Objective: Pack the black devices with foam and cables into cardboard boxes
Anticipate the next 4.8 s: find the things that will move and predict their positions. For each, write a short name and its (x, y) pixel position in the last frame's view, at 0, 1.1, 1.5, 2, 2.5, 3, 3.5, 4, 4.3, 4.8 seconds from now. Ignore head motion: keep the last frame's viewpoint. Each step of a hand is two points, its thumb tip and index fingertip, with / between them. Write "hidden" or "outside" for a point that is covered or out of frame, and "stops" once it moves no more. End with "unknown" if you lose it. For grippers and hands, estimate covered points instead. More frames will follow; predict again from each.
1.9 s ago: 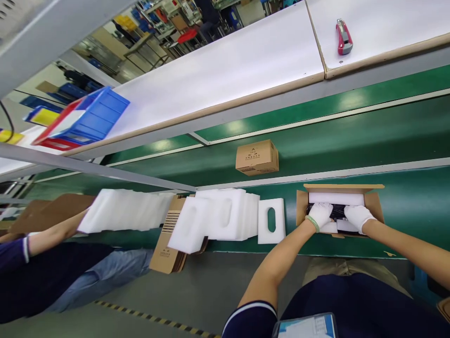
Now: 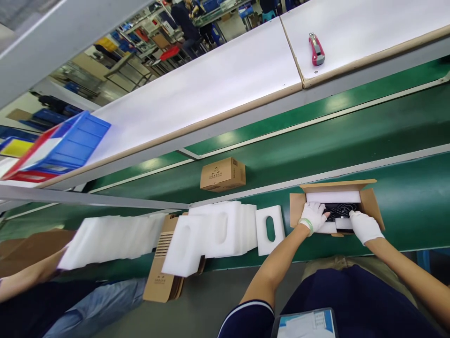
printed cardboard box with packed contents: (336, 209) (341, 206) (340, 206) (342, 205) (343, 206) (344, 204) (345, 203) (345, 201) (340, 204) (341, 204)
black device with coiled cable: (340, 210) (324, 211) (334, 209) (322, 209) (334, 208) (349, 207) (348, 207) (348, 206) (344, 206) hidden
left hand: (329, 213)/(324, 205) (320, 202)/(317, 206) (322, 215)/(320, 215) (311, 212)/(303, 198) (334, 223)/(331, 202) (335, 219)/(338, 205) (336, 219)/(338, 205) (337, 218)/(338, 205) (338, 221)/(343, 207) (342, 227)/(349, 211)
right hand: (358, 217)/(355, 218) (327, 211)/(323, 200) (329, 215)/(327, 213) (322, 214)/(324, 208) unknown

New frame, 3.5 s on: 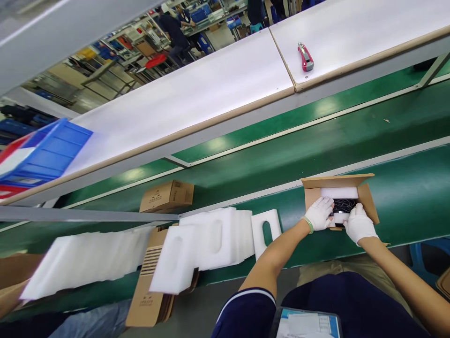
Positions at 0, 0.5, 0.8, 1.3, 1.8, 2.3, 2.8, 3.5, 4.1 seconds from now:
left hand: (333, 218)/(334, 205) (334, 217)/(334, 204) (335, 220)/(339, 206) (340, 225)/(344, 209) (308, 223)/(305, 207) (313, 224)/(312, 218) (318, 226)/(320, 222) (324, 226)/(323, 220) (336, 233)/(324, 221)
right hand: (345, 217)/(353, 206) (367, 213)/(379, 199) (337, 222)/(344, 208) (373, 184)/(361, 183) (358, 224)/(360, 212) (364, 223)/(363, 214) (364, 223)/(357, 219) (345, 232)/(343, 229) (344, 231)/(338, 226)

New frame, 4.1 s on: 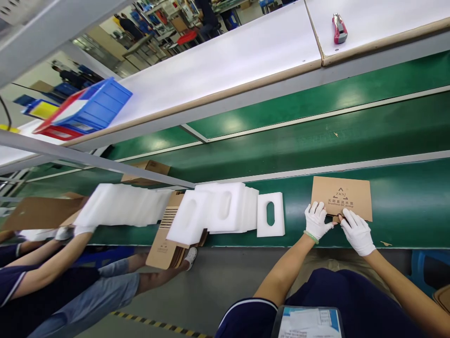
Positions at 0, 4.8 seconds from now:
printed cardboard box with packed contents: (342, 200) (241, 149)

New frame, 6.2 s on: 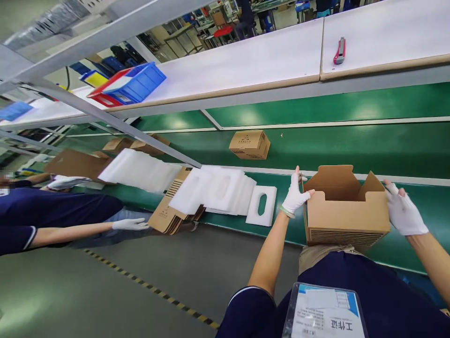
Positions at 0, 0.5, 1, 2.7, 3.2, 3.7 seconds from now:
folding brown cardboard box: (345, 208) (342, 204) (344, 206) (348, 216) (353, 198) (335, 206)
left hand: (315, 189)/(298, 166) (313, 176)/(311, 165) (332, 182)/(329, 167) unknown
right hand: (386, 189)/(379, 181) (367, 203)/(367, 191) (367, 206)/(365, 199) (377, 214)/(370, 222) (407, 185)/(384, 177) (373, 210)/(367, 209)

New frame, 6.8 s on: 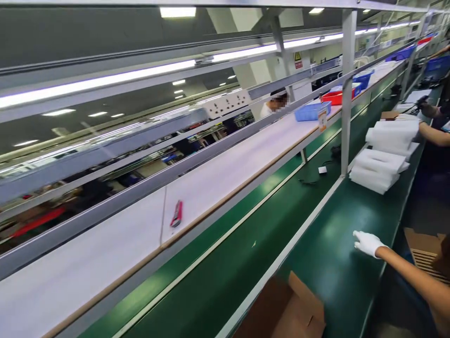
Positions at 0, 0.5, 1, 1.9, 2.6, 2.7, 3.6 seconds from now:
white foam insert with oval hole: (380, 160) (370, 162) (358, 165) (359, 213) (365, 200) (361, 207) (358, 217)

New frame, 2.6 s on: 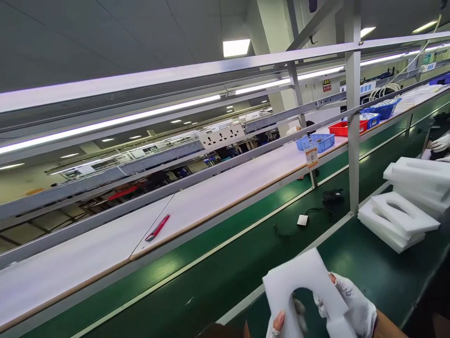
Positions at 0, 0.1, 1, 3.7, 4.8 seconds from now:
white foam insert with oval hole: (305, 296) (308, 298) (300, 313) (364, 306) (364, 306)
white foam insert with oval hole: (403, 211) (403, 211) (403, 211) (388, 207) (309, 309)
right hand: (325, 273)/(315, 286) (320, 277)/(308, 274) (299, 326)/(294, 287) (382, 215)/(388, 213) (321, 301)/(314, 282)

